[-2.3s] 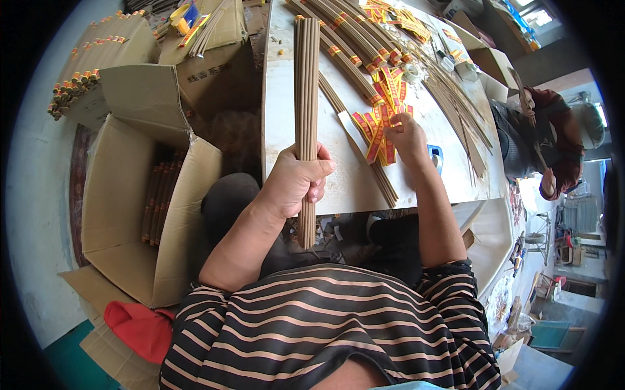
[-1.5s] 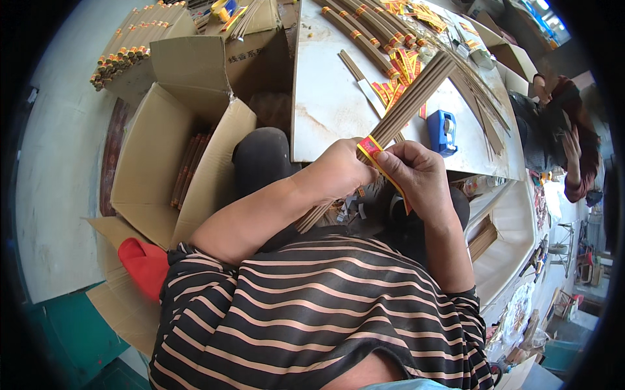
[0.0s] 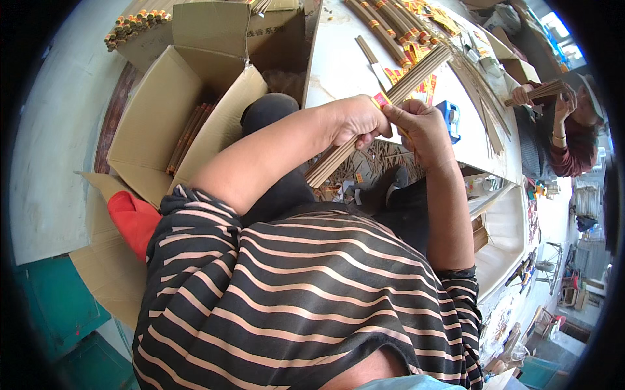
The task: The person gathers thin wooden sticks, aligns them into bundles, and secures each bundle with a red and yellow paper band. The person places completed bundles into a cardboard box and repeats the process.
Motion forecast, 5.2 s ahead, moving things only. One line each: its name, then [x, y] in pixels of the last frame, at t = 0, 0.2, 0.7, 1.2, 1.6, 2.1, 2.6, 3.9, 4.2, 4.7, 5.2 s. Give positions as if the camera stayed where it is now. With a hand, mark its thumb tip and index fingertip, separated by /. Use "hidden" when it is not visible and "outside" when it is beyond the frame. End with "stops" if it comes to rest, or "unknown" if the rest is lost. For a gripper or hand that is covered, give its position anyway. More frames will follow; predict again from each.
bundle of thin wooden sticks: [379, 112] [377, 111] [380, 115] [386, 129] [389, 133] [393, 150] [404, 147] [404, 145] [411, 145] [425, 159] [428, 169]
red and yellow paper band: [386, 107] [384, 110] [382, 116] [386, 129] [388, 133] [389, 149] [401, 151] [404, 148] [409, 148] [416, 166] [417, 175]
left hand: [392, 136]/[387, 129] [388, 138]/[387, 130] [387, 143]/[391, 134] [392, 155]/[393, 144] [397, 159]/[396, 147] [394, 172]/[392, 158] [402, 144]/[403, 165] [403, 145]/[400, 125] [406, 145]/[408, 131] [418, 150]/[413, 120] [423, 154]/[420, 154]
right hand: [388, 104]/[395, 115] [384, 109]/[389, 122] [382, 116]/[388, 130] [393, 126]/[399, 141] [395, 132]/[399, 150] [397, 145]/[401, 156] [403, 149]/[404, 159] [406, 153]/[399, 154] [415, 155]/[401, 149] [421, 176]/[408, 160] [424, 188]/[420, 132]

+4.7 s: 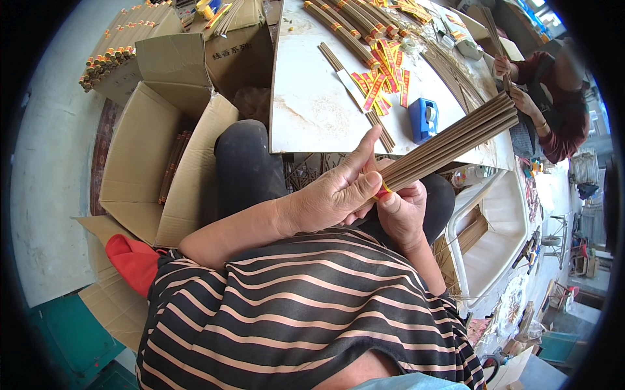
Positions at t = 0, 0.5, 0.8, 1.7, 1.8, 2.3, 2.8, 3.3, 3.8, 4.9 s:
bundle of thin wooden sticks: [391, 178] [395, 188] [390, 173] [387, 167] [388, 166] [382, 143] [378, 145] [384, 144] [379, 144] [415, 108]
red and yellow paper band: [382, 187] [384, 196] [383, 181] [375, 179] [377, 181] [375, 150] [374, 149] [378, 149] [372, 151] [425, 101]
left hand: [378, 174]/[377, 134] [383, 179]/[390, 168] [380, 166]/[375, 202] [377, 183]/[390, 146] [374, 182]/[392, 145] [360, 156]/[376, 122] [363, 164]/[375, 122] [379, 160]/[384, 143] [375, 147]/[379, 160] [428, 101]/[427, 107]
right hand: [387, 199]/[373, 181] [389, 213]/[384, 147] [386, 194]/[379, 155] [387, 165]/[386, 161] [390, 163]/[388, 158] [378, 149]/[382, 141] [377, 152]/[382, 138] [385, 157]/[389, 132] [375, 159]/[385, 142] [431, 131]/[430, 135]

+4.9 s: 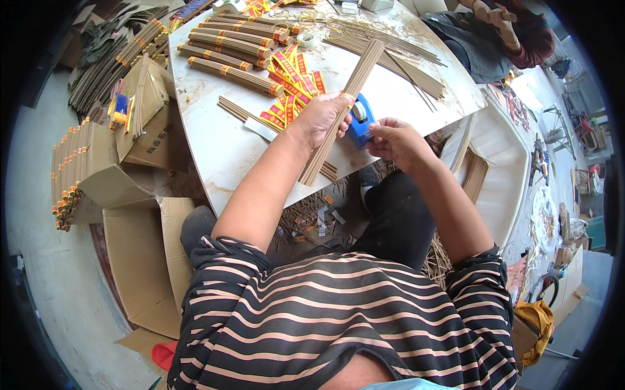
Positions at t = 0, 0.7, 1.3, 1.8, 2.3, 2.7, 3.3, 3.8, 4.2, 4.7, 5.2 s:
bundle of thin wooden sticks: [341, 112] [342, 113] [344, 108] [318, 138] [302, 183] [300, 183] [307, 175] [306, 181] [308, 194] [312, 197] [300, 198]
red and yellow paper band: [348, 98] [349, 100] [349, 100] [318, 138] [298, 189] [300, 183] [307, 175] [305, 183] [307, 197] [311, 209] [299, 213]
left hand: [350, 97]/[354, 103] [354, 99]/[357, 106] [352, 96]/[354, 104] [328, 143]/[334, 137] [322, 202]/[324, 165] [319, 196]/[313, 151] [317, 193]/[301, 148] [313, 197]/[296, 149] [320, 228]/[331, 192] [293, 203]/[325, 199] [269, 195]/[316, 209]
right hand: [370, 128]/[372, 132] [378, 139]/[375, 144] [376, 137]/[374, 143] [373, 171]/[370, 174] [314, 208]/[319, 209] [311, 198]/[317, 201] [310, 187]/[318, 184] [307, 191]/[323, 188] [311, 206]/[321, 192] [315, 213]/[313, 199] [311, 216]/[292, 187]

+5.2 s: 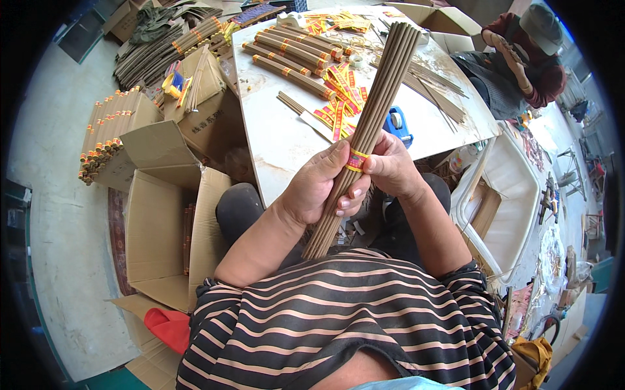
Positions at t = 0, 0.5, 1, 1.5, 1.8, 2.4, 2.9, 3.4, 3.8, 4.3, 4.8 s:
bundle of thin wooden sticks: [359, 149] [354, 145] [320, 102] [295, 115] [279, 107] [283, 158] [296, 135] [300, 156] [295, 153] [285, 131] [293, 141]
red and yellow paper band: [356, 161] [350, 161] [320, 123] [303, 136] [303, 139] [304, 184] hidden hidden hidden hidden hidden
left hand: [339, 140]/[371, 158] [328, 140]/[373, 155] [304, 113]/[334, 114] [305, 106]/[301, 96] [287, 81]/[279, 80] [213, 70]/[235, 89] [321, 85]/[297, 92] [310, 82]/[295, 96] [284, 67]/[273, 86] [302, 61]/[282, 75] [276, 65]/[262, 76]
right hand: [365, 164]/[352, 144] [362, 160]/[348, 143] [347, 141]/[349, 147] [331, 156]/[333, 150] [293, 163]/[306, 144] [304, 212]/[316, 209] [279, 154]/[284, 139] [277, 174]/[288, 173] [278, 169]/[293, 170] [270, 148]/[271, 136] [272, 152]/[281, 146]

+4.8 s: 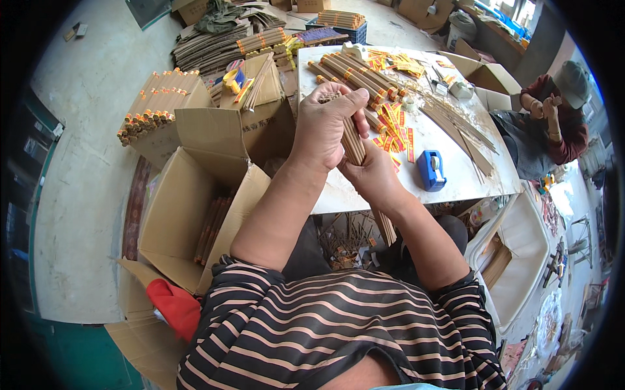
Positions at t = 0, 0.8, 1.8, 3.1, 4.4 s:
bundle of thin wooden sticks: [356, 156] [355, 151] [371, 158] [327, 248] [319, 247]
left hand: [362, 91]/[347, 96] [393, 109]/[371, 95] [406, 137]/[381, 126] [388, 233]/[386, 224] [362, 225]/[356, 223]
right hand: [333, 162]/[340, 159] [330, 155]/[331, 143] [339, 183]/[338, 135] [409, 200]/[395, 187] [389, 149]/[389, 153]

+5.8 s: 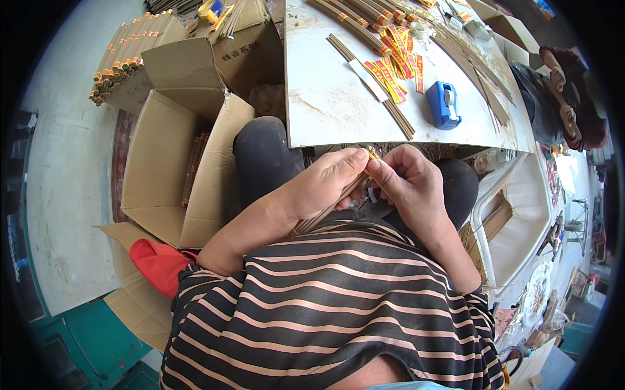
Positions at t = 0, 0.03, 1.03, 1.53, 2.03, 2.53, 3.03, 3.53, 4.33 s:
bundle of thin wooden sticks: [317, 213] [317, 212] [332, 197] [347, 209] [353, 217] [349, 223] [349, 222] [335, 213] [328, 216]
red and yellow paper band: [372, 159] [372, 159] [375, 161] [388, 167] [398, 184] [393, 189] [397, 208] [392, 189] [378, 168]
left hand: [365, 151]/[376, 174] [361, 147]/[375, 174] [366, 156]/[365, 155] [385, 172]/[376, 147] [396, 184]/[383, 152] [394, 188]/[389, 162] [386, 172]/[403, 170] [389, 179]/[385, 150] [375, 157]/[381, 167]
right hand: [372, 163]/[380, 171] [371, 164]/[380, 170] [380, 155]/[398, 153] [387, 179]/[382, 175] [396, 199]/[385, 183] [398, 201]/[390, 189] [403, 214]/[396, 205] [458, 162]/[419, 152] [387, 174]/[389, 173]

